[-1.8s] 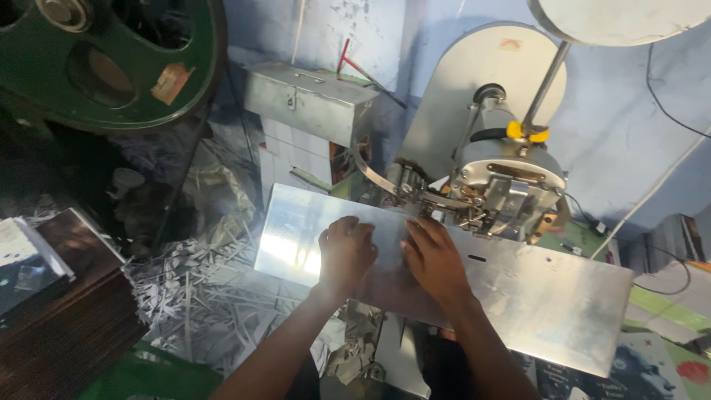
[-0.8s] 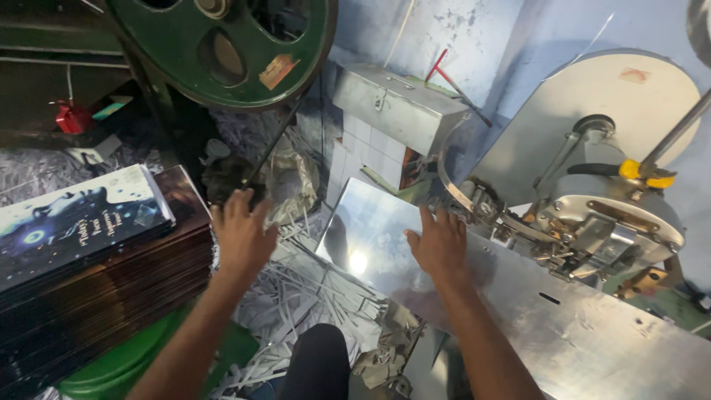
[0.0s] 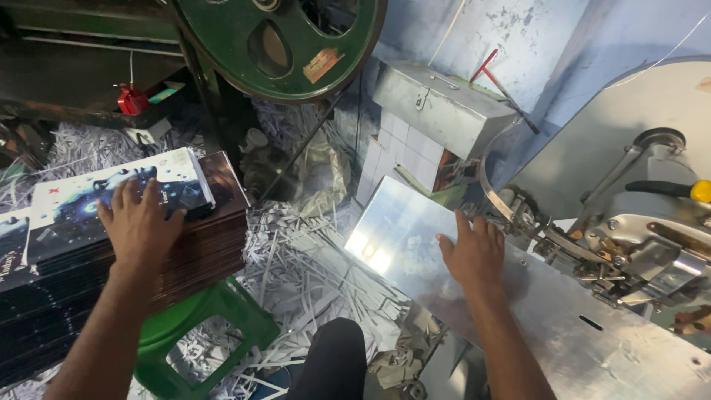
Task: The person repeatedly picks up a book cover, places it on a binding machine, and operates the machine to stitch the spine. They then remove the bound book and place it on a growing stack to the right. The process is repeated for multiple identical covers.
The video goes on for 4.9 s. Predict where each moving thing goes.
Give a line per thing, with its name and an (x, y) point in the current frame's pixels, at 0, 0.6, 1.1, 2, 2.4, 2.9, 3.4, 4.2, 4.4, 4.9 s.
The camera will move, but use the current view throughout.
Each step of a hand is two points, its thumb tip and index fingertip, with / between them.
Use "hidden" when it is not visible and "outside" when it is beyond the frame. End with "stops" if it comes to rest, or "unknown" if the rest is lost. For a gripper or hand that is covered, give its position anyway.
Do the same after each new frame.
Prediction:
book with blue face cover: (117, 206) (122, 203) (151, 215) (201, 226) (292, 230) (371, 231) (399, 239) (409, 222) (405, 220) (383, 181)
left hand: (183, 214)/(153, 179) (174, 227)/(173, 204) (208, 232)/(216, 215) (262, 276)/(269, 249) (288, 202)/(285, 180) (351, 190)/(349, 169) (371, 199)/(363, 178) (326, 205)/(337, 203) (326, 225)/(333, 212) (307, 204)/(312, 192)
right hand: (439, 238)/(457, 211) (439, 241)/(457, 214) (411, 216)/(428, 197) (303, 242)/(299, 225) (366, 253)/(362, 230) (426, 263)/(421, 238) (440, 273)/(438, 248) (454, 266)/(451, 242) (450, 261)/(447, 239) (435, 259)/(446, 231)

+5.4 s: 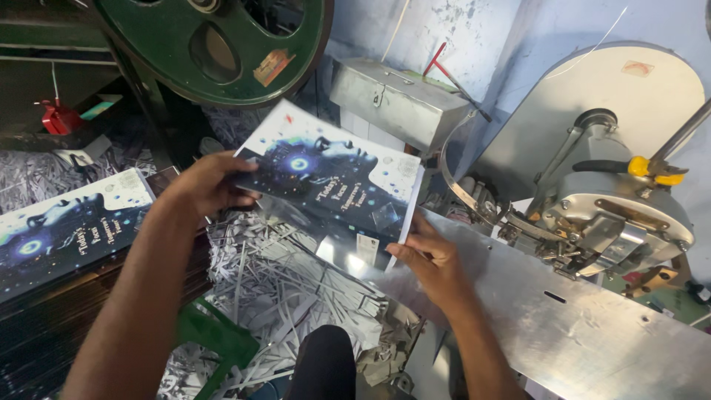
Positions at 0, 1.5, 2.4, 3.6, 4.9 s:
book with blue face cover: (330, 183) (389, 247) (415, 258) (487, 300) (504, 311)
left hand: (252, 162)/(256, 165) (351, 189)/(338, 188) (375, 200)/(360, 204) (444, 233)/(423, 234) (449, 251)/(457, 232)
right hand: (394, 250)/(387, 235) (457, 241)/(463, 264) (491, 257)/(493, 272) (576, 307)/(595, 317) (594, 313)/(601, 287)

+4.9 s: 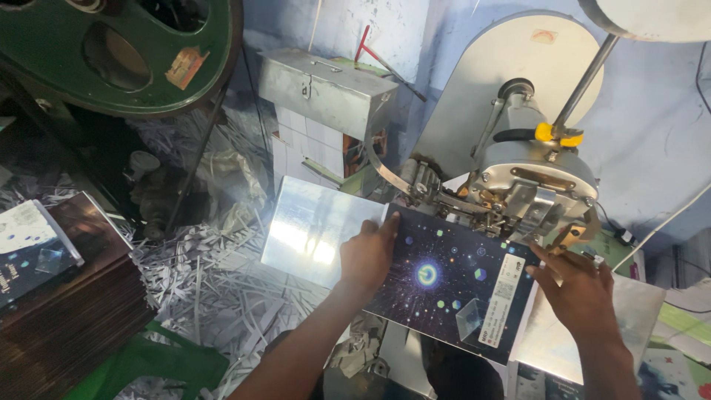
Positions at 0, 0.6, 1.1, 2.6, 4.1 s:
book with blue face cover: (450, 283) (478, 293) (483, 295) (540, 312) (547, 321)
left hand: (391, 235)/(397, 215) (418, 245)/(424, 225) (423, 249)/(428, 227) (470, 267)/(478, 244) (482, 288)/(490, 250)
right hand: (529, 270)/(534, 246) (563, 281)/(566, 254) (569, 283)/(574, 256) (516, 267)/(534, 243) (566, 303)/(568, 254)

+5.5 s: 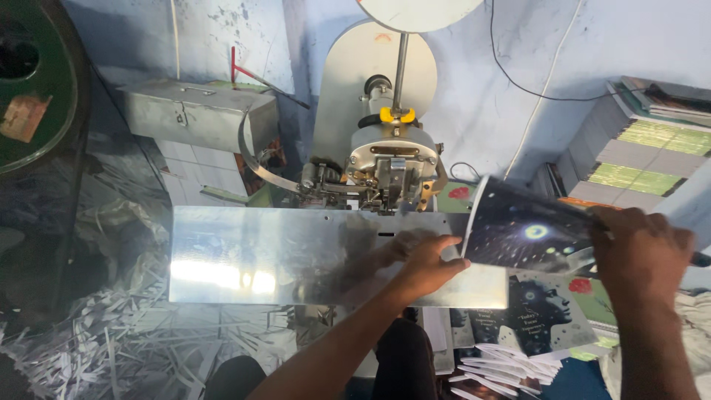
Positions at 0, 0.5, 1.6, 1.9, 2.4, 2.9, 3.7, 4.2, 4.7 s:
book with blue face cover: (533, 230) (578, 188) (515, 244) (514, 242) (512, 254) (515, 260) (584, 279) (538, 292) (550, 306)
left hand: (464, 267)/(455, 244) (467, 265)/(460, 244) (459, 222)/(458, 237) (458, 227)/(448, 238) (455, 228)/(450, 242) (458, 232)/(452, 249) (453, 238)/(451, 244) stops
right hand: (594, 222)/(599, 221) (620, 218)/(611, 218) (485, 268)/(486, 247) (465, 280)/(486, 262) (542, 302)/(539, 300) (542, 321)/(540, 308) (598, 329)/(604, 317) (560, 330)/(553, 344) (572, 323)/(563, 322)

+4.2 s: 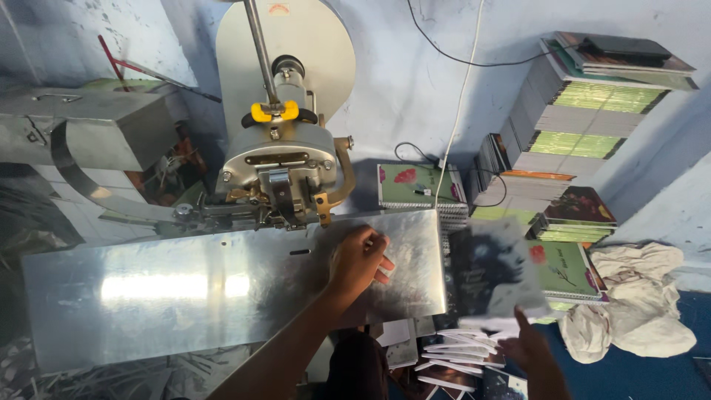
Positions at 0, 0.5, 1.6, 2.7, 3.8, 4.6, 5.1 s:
book with blue face cover: (497, 272) (509, 286) (509, 286) (509, 286) hidden hidden hidden
left hand: (386, 240)/(386, 247) (386, 239)/(386, 244) (374, 241)/(382, 246) (224, 269)/(235, 264) (124, 289)/(123, 276) outside outside
right hand: (522, 308)/(517, 320) (533, 300)/(525, 297) (414, 237)/(425, 211) (312, 263)/(314, 235) (162, 271)/(137, 248) (132, 274)/(138, 234) (130, 280)/(131, 241)

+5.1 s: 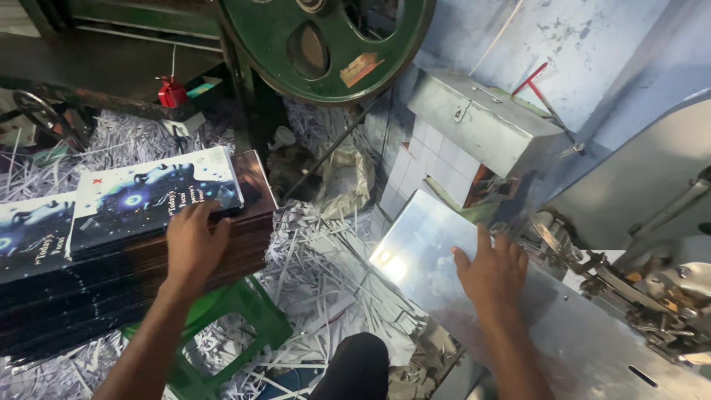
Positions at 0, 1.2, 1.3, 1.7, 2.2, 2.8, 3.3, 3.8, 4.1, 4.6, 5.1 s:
book with blue face cover: (156, 200) (184, 210) (187, 210) (195, 214) (225, 221) (295, 223) (327, 224) (353, 220) (365, 225) (393, 228) (418, 233)
left hand: (226, 221)/(215, 204) (213, 242)/(222, 222) (218, 248)/(227, 224) (254, 260)/(243, 234) (262, 278)/(264, 246) (256, 187)/(249, 159) (283, 189)/(284, 173) (303, 182)/(301, 164) (325, 187)/(312, 171) (364, 193)/(365, 169) (369, 194)/(365, 170)
right hand: (456, 251)/(481, 226) (414, 237)/(444, 209) (388, 230)/(414, 206) (314, 219)/(320, 222) (307, 247)/(302, 234) (368, 258)/(363, 239) (394, 261)/(390, 242) (411, 261)/(409, 242) (420, 266)/(416, 245) (437, 270)/(433, 252) (450, 274)/(448, 257)

